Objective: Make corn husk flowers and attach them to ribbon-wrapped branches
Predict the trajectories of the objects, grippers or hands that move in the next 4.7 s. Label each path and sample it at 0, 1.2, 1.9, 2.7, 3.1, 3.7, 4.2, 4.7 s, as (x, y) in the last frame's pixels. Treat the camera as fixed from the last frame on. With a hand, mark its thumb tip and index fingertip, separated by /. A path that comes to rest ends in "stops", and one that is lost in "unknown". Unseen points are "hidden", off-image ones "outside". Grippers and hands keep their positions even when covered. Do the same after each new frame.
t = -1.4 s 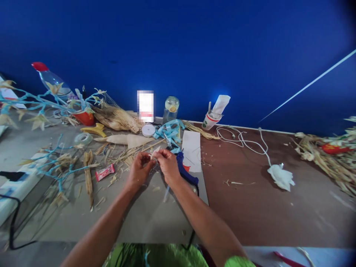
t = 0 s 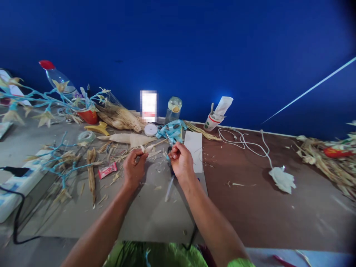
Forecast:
small corn husk flower: (147, 150) (146, 147) (147, 148) (142, 147) (146, 148) (145, 149) (153, 153) (154, 153)
left hand: (146, 154)/(145, 155) (146, 154)/(143, 154) (150, 155)/(146, 154) (147, 153)/(143, 155) (151, 155)/(145, 156) (150, 155)/(146, 155) (157, 159)/(150, 158) (158, 163)/(155, 158)
right hand: (176, 143)/(177, 149) (159, 149)/(158, 151) (160, 149)/(159, 151) (163, 155)/(162, 158) (164, 151)/(163, 155) (156, 152)/(156, 155) (157, 158)/(159, 161) (154, 159)/(152, 161)

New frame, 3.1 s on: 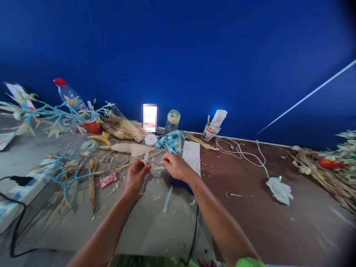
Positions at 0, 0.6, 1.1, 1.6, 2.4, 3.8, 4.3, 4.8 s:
small corn husk flower: (146, 158) (146, 159) (153, 163) (154, 163) (158, 168) (160, 168) (160, 170) (160, 174)
left hand: (151, 165)/(145, 166) (150, 165)/(146, 165) (156, 169)/(150, 168) (158, 172)/(155, 168) (155, 171)/(155, 169) (159, 175)/(160, 169) (158, 174)/(156, 174) (159, 175)/(159, 176)
right hand: (164, 161)/(163, 165) (156, 162)/(156, 164) (157, 169)/(159, 171) (154, 169)/(153, 171) (160, 163)/(162, 165) (158, 167)/(160, 170) (160, 163)/(162, 171) (163, 160)/(166, 166)

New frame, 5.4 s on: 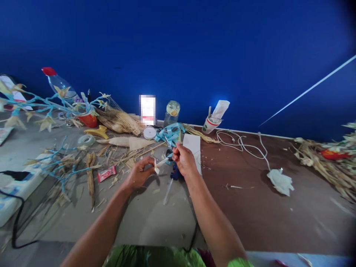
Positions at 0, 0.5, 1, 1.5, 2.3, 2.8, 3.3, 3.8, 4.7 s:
small corn husk flower: (157, 166) (156, 166) (156, 163) (153, 158) (157, 160) (157, 162) (157, 161) (157, 161) (158, 168)
left hand: (157, 168)/(157, 168) (156, 168)/(156, 167) (156, 168)/(156, 167) (153, 165)/(152, 158) (155, 166)/(153, 164) (156, 166)/(153, 166) (156, 166)/(152, 163) (157, 167)/(155, 164) (156, 170)/(157, 170)
right hand: (176, 142)/(177, 151) (158, 165)/(158, 163) (158, 165)/(157, 165) (162, 157)/(162, 162) (161, 157)/(160, 161) (162, 155)/(161, 161) (159, 158)/(159, 162) (158, 159)/(158, 163) (163, 159)/(164, 156)

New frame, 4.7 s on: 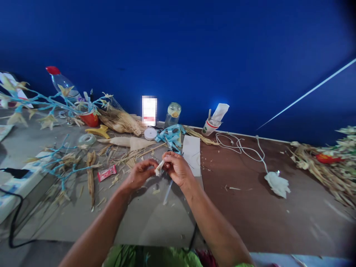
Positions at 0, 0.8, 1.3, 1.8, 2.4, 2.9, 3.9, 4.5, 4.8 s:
small corn husk flower: (159, 168) (158, 164) (152, 160) (149, 159) (146, 157) (148, 157) (153, 160) (158, 164) (158, 165)
black-handled scissors: hidden (171, 153) (171, 153) (171, 153) (171, 153) (168, 152) (182, 154) (186, 163) (187, 163)
left hand: (157, 170)/(157, 170) (155, 169)/(155, 168) (152, 167)/(151, 164) (150, 165)/(148, 163) (147, 163)/(145, 160) (149, 164)/(147, 162) (152, 166)/(151, 165) (154, 170)/(154, 169) (154, 170)/(155, 171)
right hand: (165, 159)/(166, 157) (175, 153)/(175, 152) (178, 162)/(176, 161) (186, 164)/(190, 170) (182, 150)/(179, 149) (171, 155)/(170, 150) (180, 158)/(172, 149) (189, 170)/(180, 164) (191, 169)/(181, 164)

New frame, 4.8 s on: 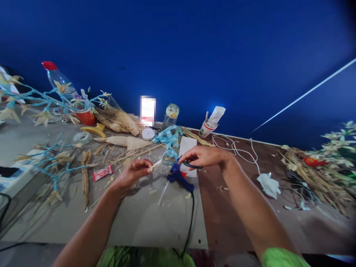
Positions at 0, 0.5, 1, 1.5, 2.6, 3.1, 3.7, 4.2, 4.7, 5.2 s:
small corn husk flower: (155, 165) (155, 166) (156, 168) (155, 168) (147, 156) (145, 155) (144, 156) (146, 156) (146, 159) (148, 159)
black-handled scissors: (184, 163) (183, 164) (183, 165) (185, 161) (151, 162) (152, 162) (152, 160) (156, 159) stops
left hand: (151, 170)/(152, 171) (151, 172)/(151, 172) (151, 172)/(151, 172) (151, 173)/(151, 173) (146, 162)/(145, 159) (143, 161)/(145, 161) (144, 161)/(144, 161) (146, 162)/(145, 160) (149, 164)/(147, 160) (150, 163)/(147, 161)
right hand: (188, 170)/(178, 165) (188, 170)/(178, 166) (189, 171)/(179, 167) (188, 165)/(179, 162) (152, 164)/(153, 162) (153, 163)/(155, 163) (155, 164)/(155, 166) (147, 157)/(148, 160) (150, 159)/(150, 160) (151, 160)/(151, 162)

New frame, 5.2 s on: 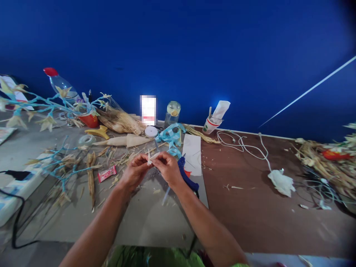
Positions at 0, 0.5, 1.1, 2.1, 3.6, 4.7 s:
small corn husk flower: (150, 159) (152, 158) (151, 161) (153, 162) (146, 159) (145, 165)
blue hot glue gun: (184, 171) (184, 171) (184, 171) (184, 171) (192, 166) (167, 166)
left hand: (152, 163)/(149, 161) (153, 165)/(152, 159) (153, 167)/(151, 164) (152, 168)/(150, 167) (146, 166)/(144, 164) (145, 173)/(142, 170)
right hand: (153, 159)/(153, 162) (154, 159)/(156, 163) (153, 161)/(156, 165) (167, 150)/(168, 156) (193, 176)/(191, 169) (169, 175)/(167, 169)

